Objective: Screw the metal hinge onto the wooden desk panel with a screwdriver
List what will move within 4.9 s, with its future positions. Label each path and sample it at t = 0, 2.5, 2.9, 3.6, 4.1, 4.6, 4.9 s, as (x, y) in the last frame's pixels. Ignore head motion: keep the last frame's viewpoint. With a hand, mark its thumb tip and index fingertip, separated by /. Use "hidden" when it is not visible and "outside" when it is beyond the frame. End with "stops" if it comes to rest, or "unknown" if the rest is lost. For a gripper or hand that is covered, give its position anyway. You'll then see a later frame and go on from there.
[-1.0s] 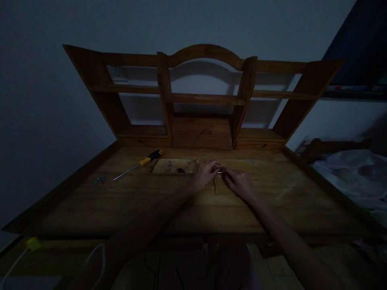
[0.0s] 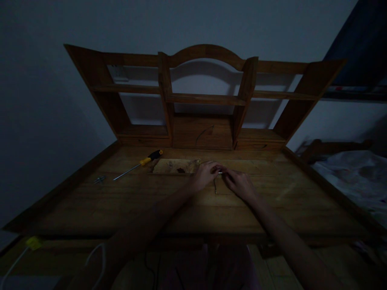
yellow and black screwdriver: (145, 162) hidden (234, 139) (230, 141) (230, 140) (228, 140) (227, 141)

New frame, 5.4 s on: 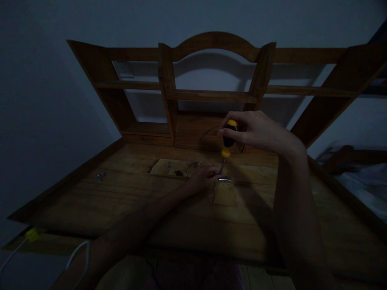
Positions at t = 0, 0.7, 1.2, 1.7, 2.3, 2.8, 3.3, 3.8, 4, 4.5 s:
right hand: (223, 132)/(223, 131) (222, 130)/(219, 123) (224, 130)/(217, 122) (223, 133)/(222, 123) (224, 130)/(223, 126) (224, 128)/(221, 125) (225, 131)/(224, 127) (226, 134)/(223, 125) (225, 137)/(221, 127) (227, 134)/(224, 131)

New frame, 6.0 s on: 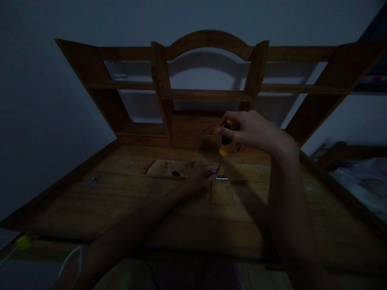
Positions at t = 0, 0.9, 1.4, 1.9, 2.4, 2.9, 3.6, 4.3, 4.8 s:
right hand: (220, 131)/(221, 128) (221, 132)/(224, 129) (224, 137)/(219, 129) (224, 135)/(221, 128) (220, 134)/(219, 124) (218, 137)/(219, 127) (220, 140)/(219, 128) (219, 135)/(222, 128) (219, 136)/(222, 131)

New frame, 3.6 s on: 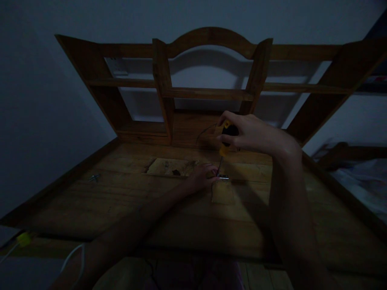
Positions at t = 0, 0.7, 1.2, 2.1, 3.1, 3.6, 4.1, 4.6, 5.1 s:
right hand: (222, 139)/(221, 127) (221, 134)/(224, 127) (221, 135)/(224, 130) (220, 137)/(220, 129) (219, 138)/(219, 128) (219, 133)/(221, 129) (223, 136)/(223, 130) (228, 135)/(220, 128) (224, 132)/(229, 129)

